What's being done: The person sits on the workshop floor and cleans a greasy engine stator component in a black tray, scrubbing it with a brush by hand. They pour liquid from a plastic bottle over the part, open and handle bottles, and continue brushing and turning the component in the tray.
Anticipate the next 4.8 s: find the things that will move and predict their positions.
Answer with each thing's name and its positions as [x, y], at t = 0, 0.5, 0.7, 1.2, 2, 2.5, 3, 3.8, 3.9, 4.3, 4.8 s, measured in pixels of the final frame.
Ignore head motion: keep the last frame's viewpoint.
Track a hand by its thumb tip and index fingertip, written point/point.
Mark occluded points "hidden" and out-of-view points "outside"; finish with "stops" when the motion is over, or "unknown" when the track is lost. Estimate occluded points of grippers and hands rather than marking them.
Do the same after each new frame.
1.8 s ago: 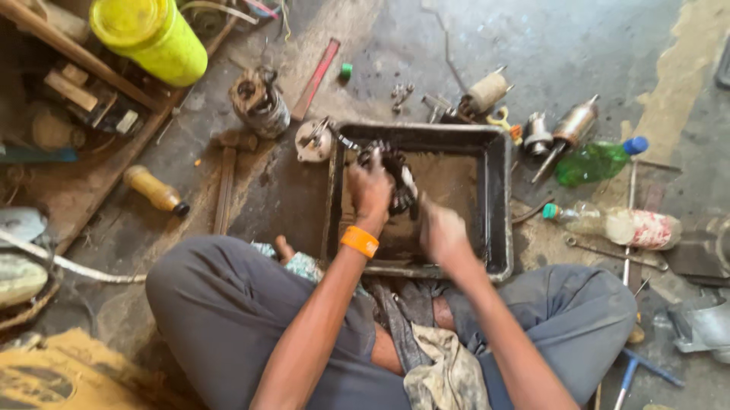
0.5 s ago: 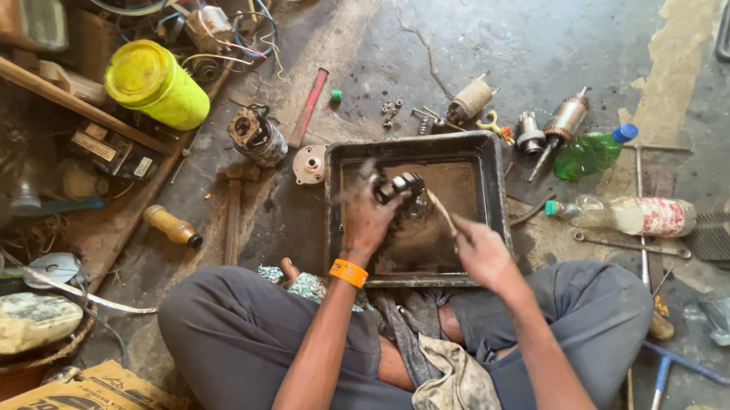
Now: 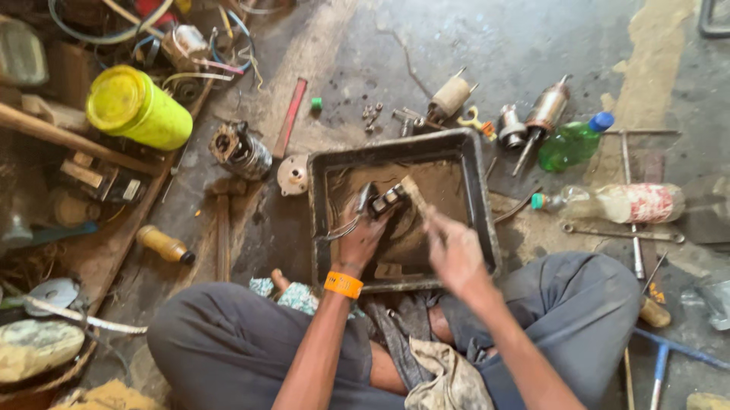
ring-shaped engine stator with cable: [383, 203] [382, 196] [386, 189] [400, 186] [397, 189] [394, 189] [401, 190] [394, 178] [395, 180] [412, 180] [420, 176]
small cleaning brush: [421, 206] [410, 205] [417, 191] [434, 180] [423, 189] [424, 190] [426, 196] [421, 218] [416, 228] [421, 196] [415, 203]
left hand: [385, 218]/[375, 197] [387, 208]/[381, 191] [388, 203]/[385, 193] [400, 198]/[389, 180] [400, 205]/[385, 187] [401, 200]/[384, 184] [402, 201]/[388, 185] [392, 194]/[376, 174] [394, 196]/[379, 176] [411, 192]/[403, 178] [413, 190]/[408, 180]
right hand: [428, 225]/[426, 207] [419, 223]/[414, 203] [424, 221]/[413, 210] [447, 202]/[450, 187] [432, 207]/[433, 191] [434, 209]/[433, 192] [439, 209]/[441, 191] [436, 231]/[435, 219] [432, 232]/[430, 219] [435, 206]/[433, 188] [432, 215]/[430, 197]

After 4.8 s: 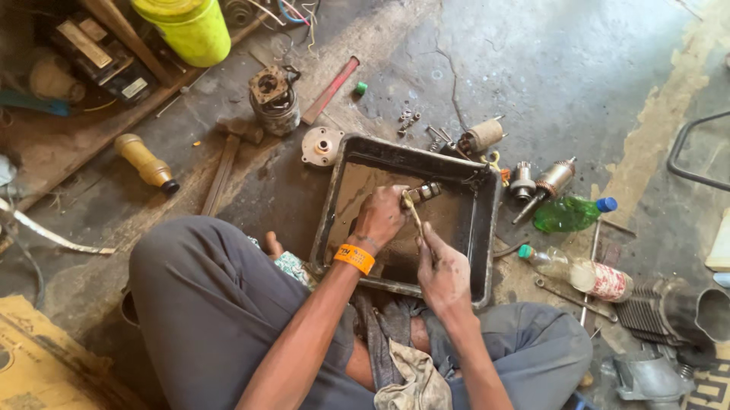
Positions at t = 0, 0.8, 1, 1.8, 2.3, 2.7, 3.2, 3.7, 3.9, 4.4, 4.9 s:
ring-shaped engine stator with cable: [419, 196] [408, 213] [395, 210] [404, 226] [384, 243] [364, 211] [372, 210] [381, 210] [391, 213] [385, 205] [370, 206]
small cleaning brush: [416, 219] [456, 251] [434, 251] [445, 260] [436, 250] [410, 235] [399, 235] [400, 240] [406, 241] [434, 234] [402, 218]
left hand: [408, 206]/[406, 195] [407, 230]/[412, 222] [389, 228]/[398, 217] [413, 201]/[420, 192] [388, 227]/[371, 198] [366, 193]/[345, 196] [371, 191]/[352, 197] [380, 193]/[363, 186] [392, 200]/[376, 185] [387, 190]/[366, 176] [355, 180]/[347, 197]
right hand: [429, 235]/[432, 218] [476, 275]/[470, 264] [449, 267]/[447, 255] [458, 278]/[458, 264] [446, 263]/[447, 249] [422, 243]/[418, 230] [412, 261]/[405, 244] [415, 266]/[411, 243] [417, 266]/[416, 243] [436, 252]/[430, 234] [411, 237]/[411, 223]

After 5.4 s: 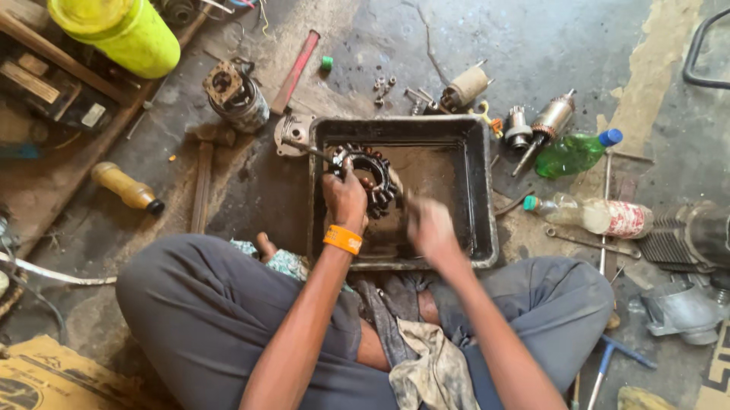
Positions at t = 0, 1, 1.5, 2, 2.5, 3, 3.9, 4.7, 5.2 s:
ring-shaped engine stator with cable: [364, 179] [364, 163] [361, 171] [363, 171] [360, 174] [365, 176] [385, 171] [417, 159] [432, 158]
small cleaning brush: [403, 194] [409, 191] [397, 197] [398, 181] [402, 201] [407, 183] [404, 182] [436, 194] [438, 166]
left hand: [346, 157]/[344, 177] [360, 157]/[335, 157] [353, 161]/[350, 173] [353, 163]/[348, 174] [340, 159]/[337, 171] [334, 165]/[348, 165] [357, 164]/[369, 159] [407, 151]/[421, 175] [422, 155]/[423, 163]
right hand: [410, 210]/[407, 195] [420, 191]/[419, 181] [404, 205]/[403, 191] [407, 212]/[403, 196] [412, 205]/[409, 190] [411, 216]/[414, 197] [419, 211]/[414, 188] [446, 228]/[438, 205] [450, 200]/[443, 180]

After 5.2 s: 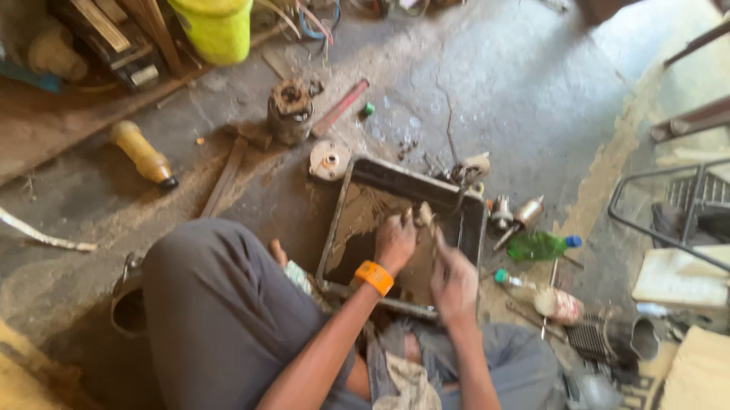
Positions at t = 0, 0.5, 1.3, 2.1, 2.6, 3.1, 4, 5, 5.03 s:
ring-shaped engine stator with cable: [417, 219] [408, 237] [372, 247] [342, 235] [326, 229] [342, 233] [360, 237] [375, 241] [375, 238]
small cleaning brush: [432, 228] [418, 289] [404, 242] [358, 240] [358, 233] [373, 245] [387, 244] [402, 249] [402, 247]
left hand: [412, 214]/[407, 220] [405, 226]/[401, 245] [366, 228]/[367, 249] [341, 227]/[340, 222] [317, 214]/[318, 214] [321, 207]/[329, 219] [332, 218]/[350, 220] [365, 215]/[380, 237] [365, 215]/[380, 236]
right hand: [435, 260]/[433, 241] [437, 300]/[429, 287] [412, 268]/[407, 254] [369, 256]/[370, 243] [367, 251]/[369, 239] [376, 255]/[375, 246] [392, 268]/[392, 254] [411, 272]/[411, 266] [410, 268]/[410, 264]

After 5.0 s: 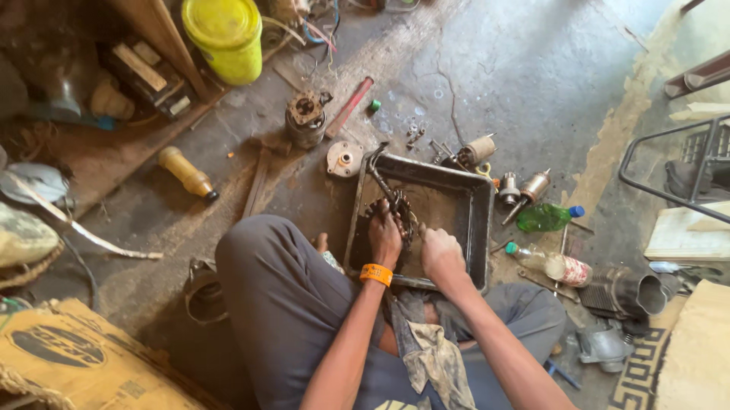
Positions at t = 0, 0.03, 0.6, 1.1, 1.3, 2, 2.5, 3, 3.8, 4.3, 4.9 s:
ring-shaped engine stator with cable: [392, 223] [392, 220] [385, 219] [382, 222] [384, 221] [387, 222] [400, 211] [391, 209] [409, 205] [393, 204] [394, 203]
small cleaning brush: [419, 228] [418, 226] [415, 210] [407, 230] [403, 224] [415, 235] [420, 273] [421, 297] [435, 294] [447, 259] [424, 239]
left hand: [380, 200]/[397, 219] [380, 200]/[397, 219] [357, 202]/[378, 205] [347, 203]/[368, 200] [350, 201]/[374, 204] [361, 196]/[380, 217] [410, 219]/[401, 206] [400, 237]/[405, 219] [416, 192]/[416, 192] [395, 197]/[378, 198] [394, 206]/[376, 204]
right hand: [428, 249]/[428, 244] [427, 245]/[427, 241] [427, 224]/[425, 208] [414, 243]/[412, 230] [413, 249]/[411, 233] [422, 255]/[417, 246] [427, 289]/[425, 272] [433, 321]/[426, 302] [447, 318]/[440, 301] [454, 275]/[452, 255] [435, 252]/[434, 237]

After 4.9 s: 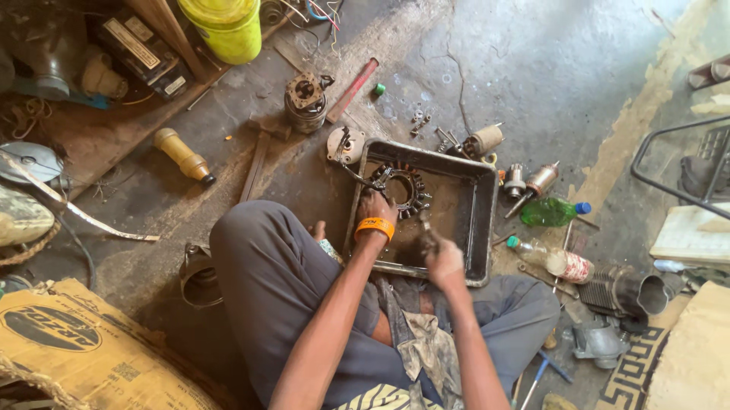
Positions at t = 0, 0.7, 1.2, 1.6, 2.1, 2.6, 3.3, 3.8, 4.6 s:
ring-shaped engine stator with cable: [397, 190] [398, 188] [396, 192] [399, 179] [412, 188] [391, 194] [407, 188] [404, 186] [403, 200]
small cleaning brush: [427, 228] [426, 204] [417, 226] [419, 193] [421, 206] [400, 224] [396, 223] [396, 222] [410, 225]
left hand: [397, 193]/[379, 190] [403, 183]/[381, 187] [397, 186]/[379, 191] [404, 180]/[382, 169] [409, 194]/[396, 170] [402, 195]/[404, 172] [434, 185]/[413, 170] [433, 184]/[413, 164] [421, 197]/[405, 181]
right hand: [436, 241]/[436, 226] [426, 223]/[427, 206] [423, 240]/[420, 226] [429, 211]/[425, 196] [426, 226]/[424, 208] [401, 232]/[399, 215] [395, 222]/[395, 212] [394, 216]/[392, 207] [405, 229]/[400, 221]

